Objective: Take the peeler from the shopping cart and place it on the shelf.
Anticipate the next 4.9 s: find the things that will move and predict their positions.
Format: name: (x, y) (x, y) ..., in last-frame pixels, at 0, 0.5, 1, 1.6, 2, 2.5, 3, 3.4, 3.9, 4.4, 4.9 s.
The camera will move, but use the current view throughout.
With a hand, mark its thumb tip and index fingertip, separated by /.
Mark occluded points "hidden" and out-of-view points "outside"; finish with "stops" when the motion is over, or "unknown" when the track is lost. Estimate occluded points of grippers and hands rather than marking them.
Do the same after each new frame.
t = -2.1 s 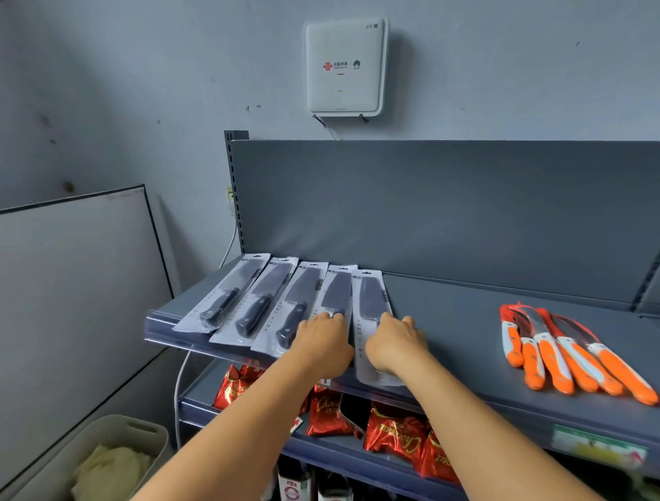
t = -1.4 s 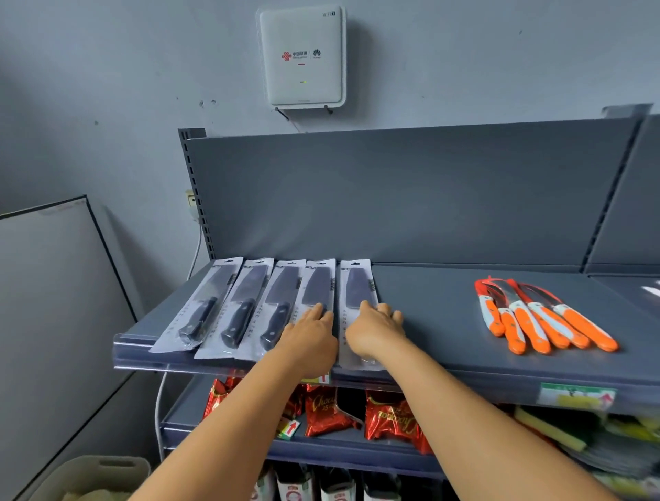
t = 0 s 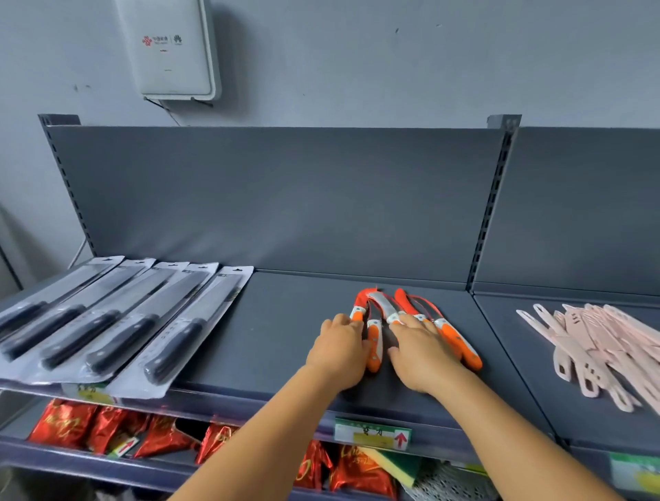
orange and white handled knife: (358, 311) (331, 306) (319, 302) (306, 295) (306, 296) (305, 303) stops
orange and white handled knife: (374, 331) (365, 323) (349, 313) (325, 299) (321, 299) (325, 304) stops
orange and white handled knife: (393, 319) (393, 322) (393, 322) (393, 322) (393, 322) (385, 315) (360, 311) (347, 303) (341, 299) (341, 297) (341, 304)
orange and white handled knife: (426, 335) (426, 335) (426, 335) (426, 335) (426, 335) (402, 320) (385, 313) (372, 308) (363, 306) (355, 305) (358, 302)
left hand: (367, 332)/(361, 315) (311, 318)/(310, 320) (309, 316)/(310, 312) (306, 308)/(302, 310) (321, 314)/(325, 308) (418, 364)/(406, 338) (356, 338)/(361, 322) (353, 328)/(351, 323) (347, 328)/(350, 308) (345, 328)/(354, 294) (460, 362)/(453, 330)
right hand: (391, 341)/(390, 313) (378, 337)/(367, 322) (345, 323)/(351, 314) (315, 304)/(323, 308) (345, 308)/(349, 294) (406, 333)/(397, 338) (392, 329)/(385, 307) (376, 312)/(377, 310) (361, 326)/(362, 298) (345, 330)/(353, 311) (453, 332)/(448, 322)

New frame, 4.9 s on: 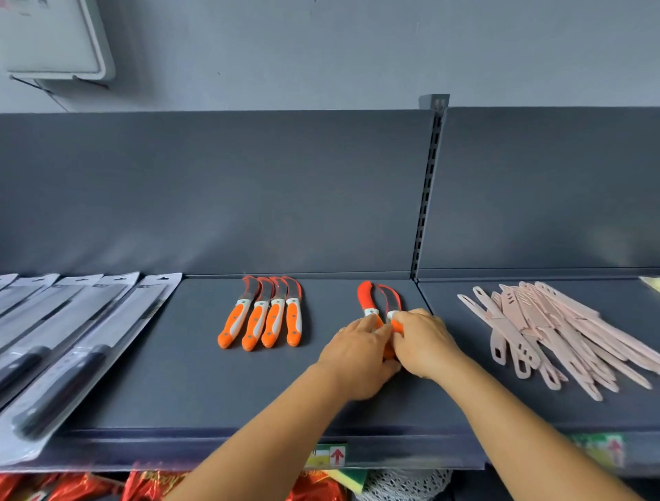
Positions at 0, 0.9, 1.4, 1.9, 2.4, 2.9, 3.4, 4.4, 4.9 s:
orange and white handled knife: (372, 315) (330, 306) (333, 308) (316, 306) (314, 304) (310, 304) (311, 303) (313, 313) (313, 313)
orange and white handled knife: (395, 318) (372, 315) (362, 313) (345, 307) (334, 306) (329, 306) (329, 306) (332, 311) (332, 311)
left hand: (401, 360)/(394, 325) (330, 324)/(330, 312) (337, 342)/(338, 318) (321, 350)/(326, 312) (307, 343)/(321, 304) (306, 348)/(315, 309) (306, 346)/(317, 304) (551, 346)/(516, 326) (569, 334)/(539, 320)
right hand: (394, 327)/(390, 316) (361, 333)/(366, 315) (348, 333)/(357, 314) (331, 339)/(341, 322) (327, 340)/(336, 318) (321, 337)/(325, 312) (312, 343)/(323, 315) (563, 336)/(553, 300) (591, 329)/(565, 305)

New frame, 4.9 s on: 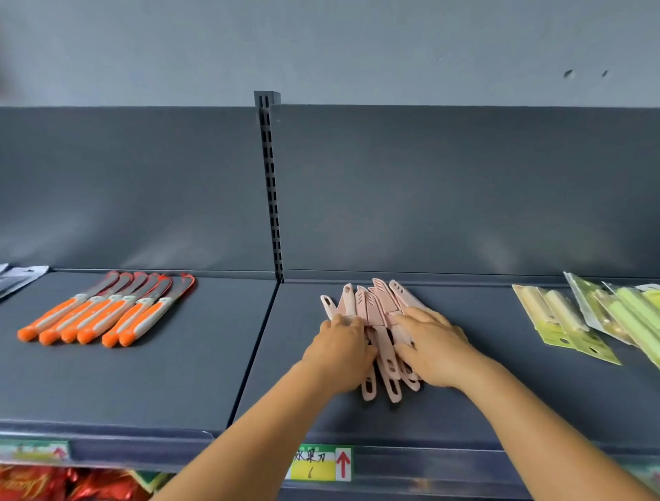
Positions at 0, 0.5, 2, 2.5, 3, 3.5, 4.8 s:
pink sheathed fruit knife: (349, 307) (335, 329) (280, 306) (272, 305) (238, 307) stops
pink sheathed fruit knife: hidden hidden hidden (324, 309) (314, 308) (322, 308) (292, 299)
pink sheathed fruit knife: hidden hidden hidden (342, 304) (332, 322) (351, 313) (311, 311)
left hand: (372, 341)/(361, 325) (321, 334)/(312, 341) (280, 307)/(284, 316) (292, 328)/(287, 319) (317, 321)/(307, 328) (340, 338)/(355, 322) (296, 323)/(283, 315)
right hand: (396, 337)/(389, 310) (368, 338)/(361, 339) (315, 323)/(326, 326) (321, 340)/(332, 322) (326, 327)/(339, 327) (363, 330)/(367, 331) (311, 324)/(316, 319)

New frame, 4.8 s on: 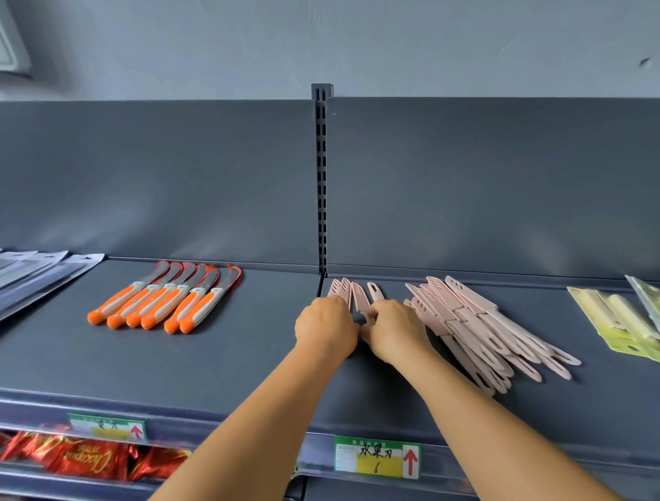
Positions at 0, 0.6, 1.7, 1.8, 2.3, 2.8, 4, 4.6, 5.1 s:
pink sheathed fruit knife: (344, 294) (341, 298) (344, 311) stops
pink sheathed fruit knife: (378, 300) (377, 298) (398, 294) (399, 279) (375, 311) (365, 318) (393, 307) stops
pink sheathed fruit knife: hidden hidden hidden hidden hidden hidden (444, 329) (440, 313) (403, 288)
pink sheathed fruit knife: hidden hidden hidden hidden hidden hidden (470, 347) (453, 320) (451, 306)
left hand: (348, 318)/(334, 309) (346, 325)/(344, 317) (363, 290)/(363, 297) (352, 291)/(358, 293) (355, 326)/(350, 321) (357, 326)/(366, 311) (462, 332)/(444, 322) (428, 340)/(418, 328) (393, 313)/(393, 295)
right hand: (364, 320)/(367, 315) (371, 311)/(372, 316) (430, 289)/(416, 284) (422, 287)/(420, 284) (379, 305)/(373, 312) (376, 310)/(373, 315) (489, 320)/(471, 310) (475, 341)/(471, 331) (468, 324)/(458, 302)

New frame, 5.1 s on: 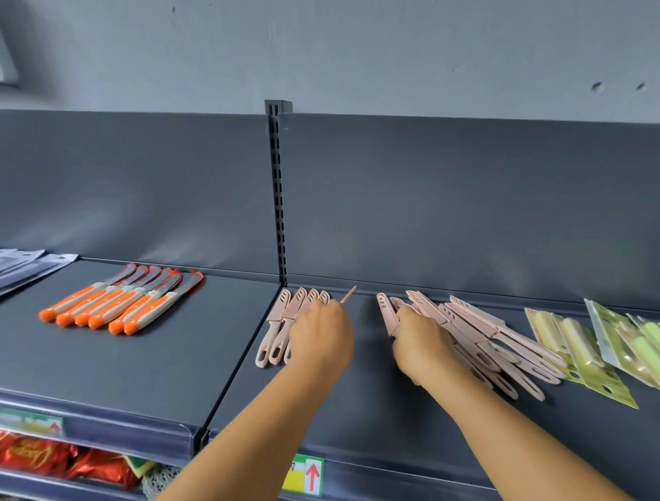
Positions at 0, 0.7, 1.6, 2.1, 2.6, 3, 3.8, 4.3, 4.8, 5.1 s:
pink sheathed fruit knife: (342, 301) (320, 312) (326, 315) (323, 312) (337, 322) stops
pink sheathed fruit knife: (391, 321) (341, 324) (337, 319) (334, 315) (356, 320) stops
pink sheathed fruit knife: hidden hidden hidden hidden (403, 310) (419, 333) (397, 335) (360, 310) stops
pink sheathed fruit knife: hidden hidden hidden hidden hidden hidden (405, 329) (397, 323) (384, 316) (366, 317)
left hand: (328, 325)/(334, 307) (326, 351)/(315, 328) (349, 357)/(344, 321) (343, 356)/(340, 327) (386, 363)/(387, 320) (453, 377)/(434, 352) (388, 359)/(377, 351) (350, 334)/(353, 320) (354, 342)/(352, 329) (353, 339)/(350, 331)
right hand: (405, 340)/(400, 318) (350, 321)/(346, 309) (346, 321)/(343, 314) (342, 330)/(343, 333) (400, 331)/(397, 310) (454, 352)/(442, 345) (420, 344)/(417, 335) (407, 341)/(406, 339) (386, 338)/(387, 337) (371, 337)/(369, 341)

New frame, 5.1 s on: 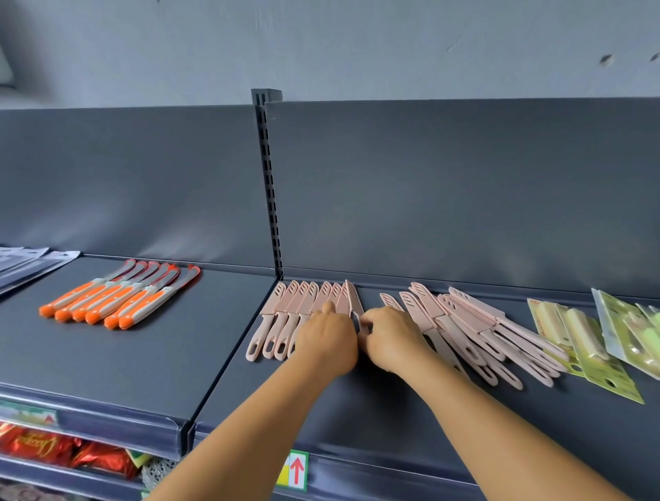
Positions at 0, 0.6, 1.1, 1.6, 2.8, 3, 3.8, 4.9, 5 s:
pink sheathed fruit knife: (393, 305) (399, 316) (391, 321) (377, 317) (383, 314) (369, 309) (364, 307) (358, 306) (358, 306)
pink sheathed fruit knife: hidden (414, 308) (416, 324) (413, 326) (418, 323) (406, 320) (377, 312) (371, 314) (371, 314)
pink sheathed fruit knife: hidden hidden hidden hidden hidden hidden (438, 321) (405, 314) (393, 312)
left hand: (345, 332)/(343, 324) (377, 352)/(368, 334) (429, 358)/(422, 343) (389, 353)/(375, 333) (368, 348)/(365, 339) (355, 343)/(351, 331) (373, 343)/(372, 315) (385, 356)/(381, 318) (384, 357)/(380, 317)
right hand: (362, 330)/(362, 334) (417, 336)/(406, 323) (431, 343)/(435, 350) (422, 346)/(428, 340) (423, 343)/(435, 342) (411, 342)/(422, 344) (380, 330)/(381, 342) (413, 337)/(416, 335) (401, 338)/(401, 337)

